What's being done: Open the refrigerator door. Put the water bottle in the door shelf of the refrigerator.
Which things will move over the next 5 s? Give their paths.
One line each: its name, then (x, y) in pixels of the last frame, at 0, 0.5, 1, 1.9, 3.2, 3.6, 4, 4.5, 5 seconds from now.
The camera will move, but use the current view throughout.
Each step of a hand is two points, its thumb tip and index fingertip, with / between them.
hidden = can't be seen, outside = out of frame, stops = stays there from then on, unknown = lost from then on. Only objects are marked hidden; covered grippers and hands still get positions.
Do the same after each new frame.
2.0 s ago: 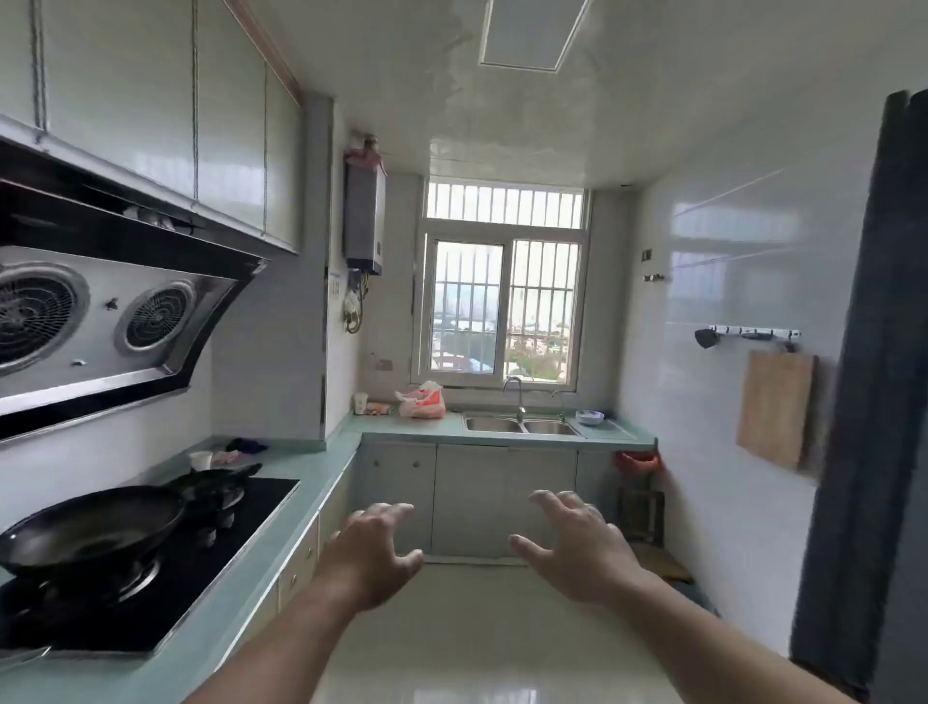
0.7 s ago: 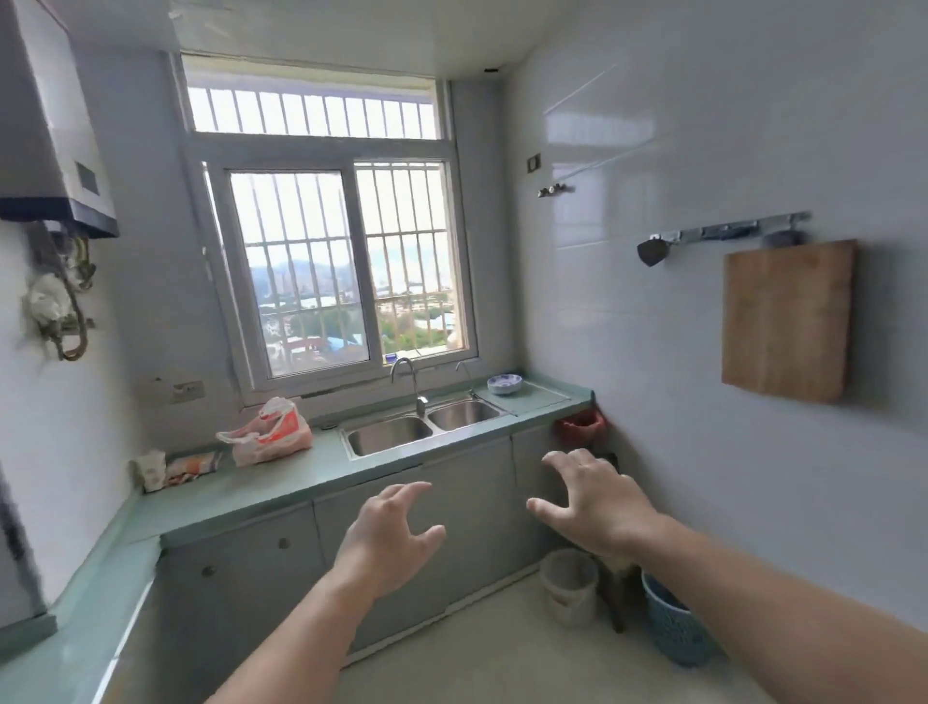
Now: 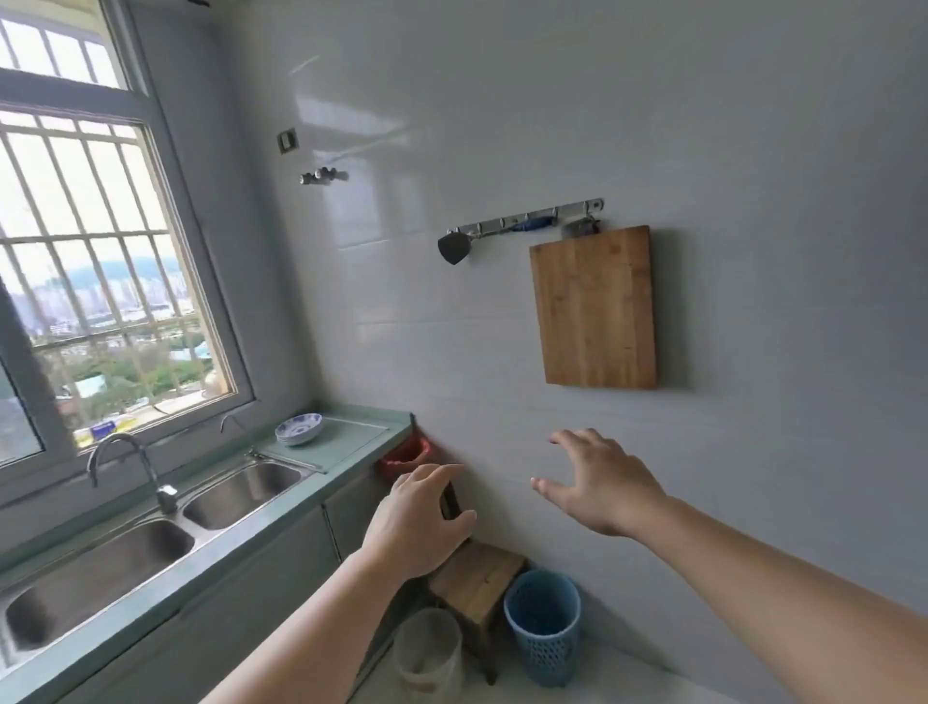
left hand: (474, 504)/(464, 454) (650, 401)/(650, 370) (741, 371)/(759, 344) outside (877, 471)/(908, 468) outside outside unknown
right hand: (530, 472)/(546, 430) (700, 398)/(731, 375) (812, 367)/(866, 343) outside (896, 406)/(923, 394) (917, 556)/outside outside unknown

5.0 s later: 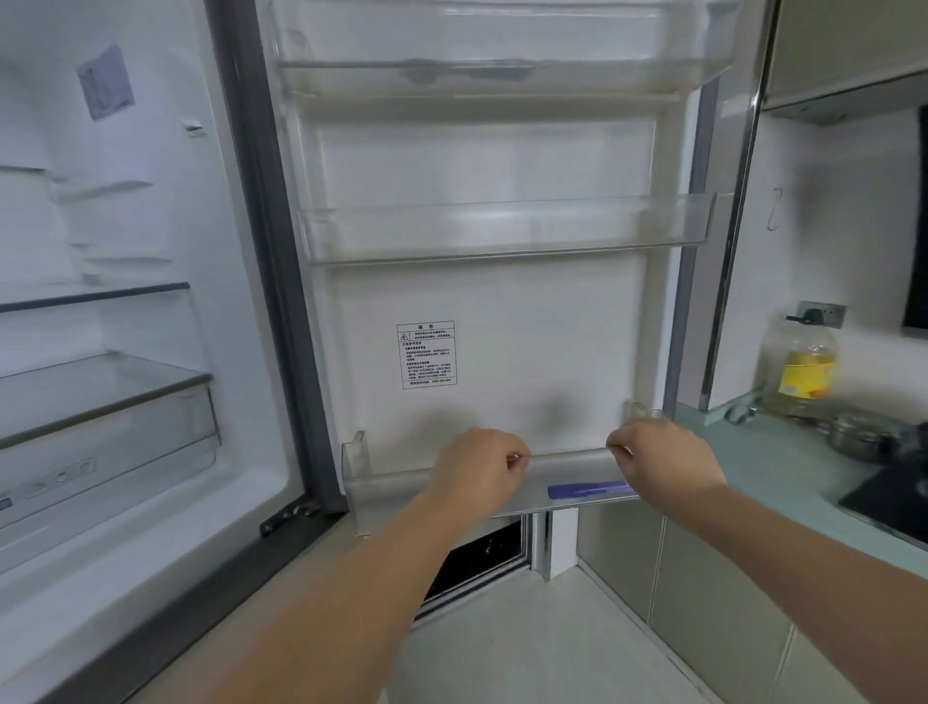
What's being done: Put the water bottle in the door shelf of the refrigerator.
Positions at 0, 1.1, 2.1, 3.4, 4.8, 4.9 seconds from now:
upper refrigerator door: (500, 254) (594, 264) hidden hidden hidden hidden
left hand: (519, 455)/(527, 461) outside unknown
right hand: (627, 439)/(622, 458) outside unknown

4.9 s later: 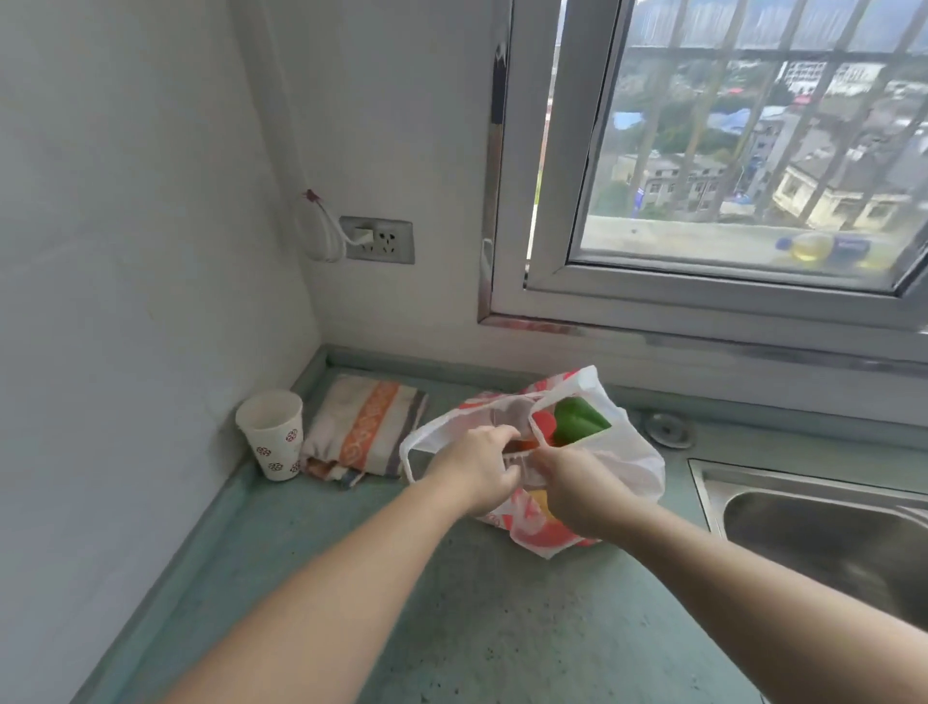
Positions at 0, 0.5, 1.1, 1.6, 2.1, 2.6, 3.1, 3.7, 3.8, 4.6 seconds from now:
water bottle with red label: hidden (540, 439) (530, 448) (493, 397) (499, 404) (481, 411) (516, 381) (619, 345) (671, 381) hidden
clear unlabeled water bottle: hidden hidden hidden (553, 424) (542, 439) (524, 440) (615, 380) (859, 383) outside hidden
left hand: (521, 461)/(520, 427) (531, 441)/(549, 396) (530, 436)/(544, 407) (512, 394)/(507, 366) (522, 401)/(508, 387) (519, 414)/(482, 379) (548, 367)/(502, 321) (685, 220)/(635, 235) (767, 254)/(686, 246) unknown
right hand: (551, 477)/(525, 467) (583, 469)/(575, 476) (532, 438)/(525, 447) (507, 431)/(513, 429) (527, 430)/(532, 429) (496, 456)/(511, 416) (584, 356)/(610, 329) (904, 254)/(827, 260) outside/(910, 305) unknown

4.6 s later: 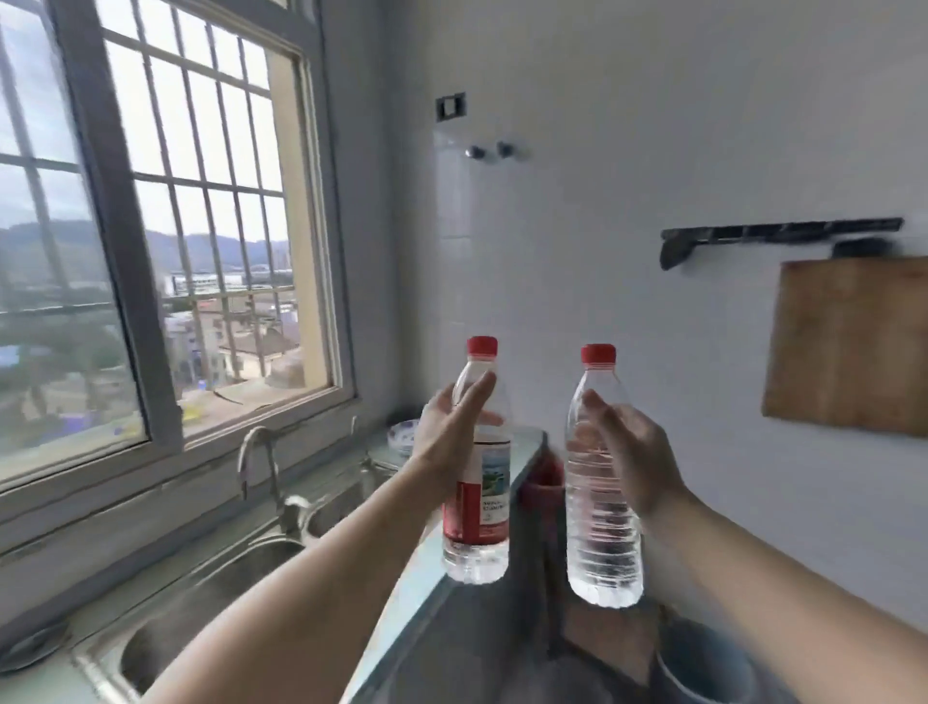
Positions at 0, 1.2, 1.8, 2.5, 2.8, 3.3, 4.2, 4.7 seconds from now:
water bottle with red label: (478, 464) outside outside hidden hidden hidden hidden hidden
clear unlabeled water bottle: (602, 479) outside outside hidden hidden hidden hidden hidden
left hand: (498, 374)/(492, 382) outside outside unknown
right hand: (584, 391)/(575, 420) outside outside unknown

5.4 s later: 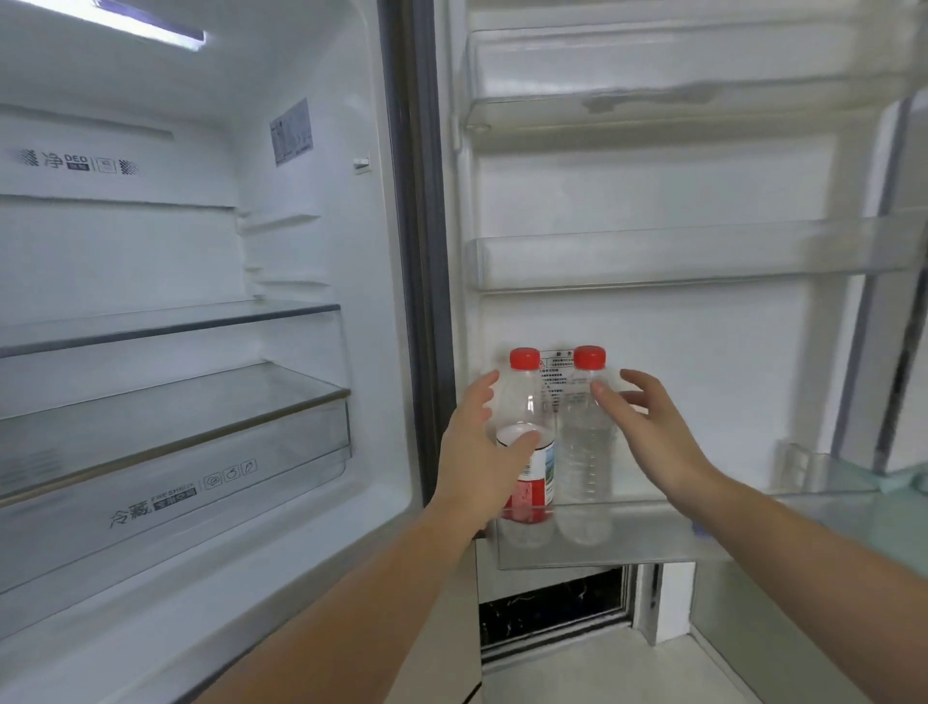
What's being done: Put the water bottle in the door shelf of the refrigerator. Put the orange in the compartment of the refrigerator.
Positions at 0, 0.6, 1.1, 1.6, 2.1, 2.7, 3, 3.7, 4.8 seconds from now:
left hand: (540, 430)/(499, 368) (634, 563)/(635, 470) unknown
right hand: (598, 378)/(617, 363) (787, 610)/(848, 488) unknown

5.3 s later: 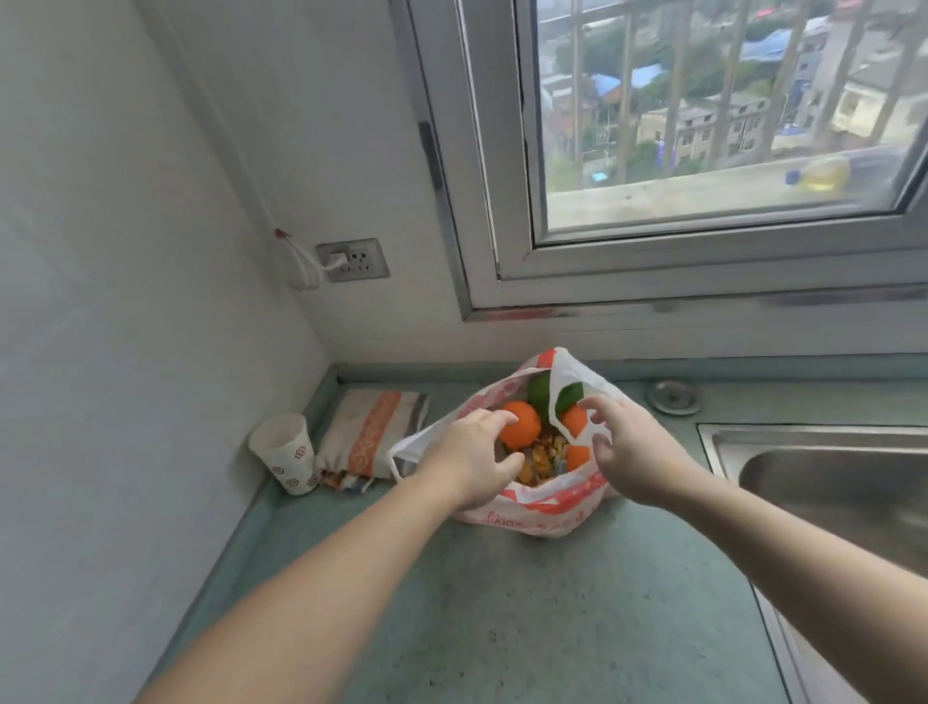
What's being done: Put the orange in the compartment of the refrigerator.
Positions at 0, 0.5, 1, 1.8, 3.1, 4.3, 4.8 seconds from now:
orange: (519, 424) (519, 424) (526, 420) (526, 437) (453, 446) hidden hidden
white and red plastic bag: (525, 453) (538, 449) (552, 457) (544, 466) (544, 466) hidden hidden
left hand: (524, 446)/(518, 408) (524, 463)/(531, 467) (524, 453)/(537, 418) (529, 434)/(523, 415) (463, 464)/(459, 410) unknown
right hand: (593, 430)/(577, 398) (544, 453)/(535, 450) (579, 457)/(576, 439) (562, 481)/(587, 439) (541, 493)/(584, 426) unknown

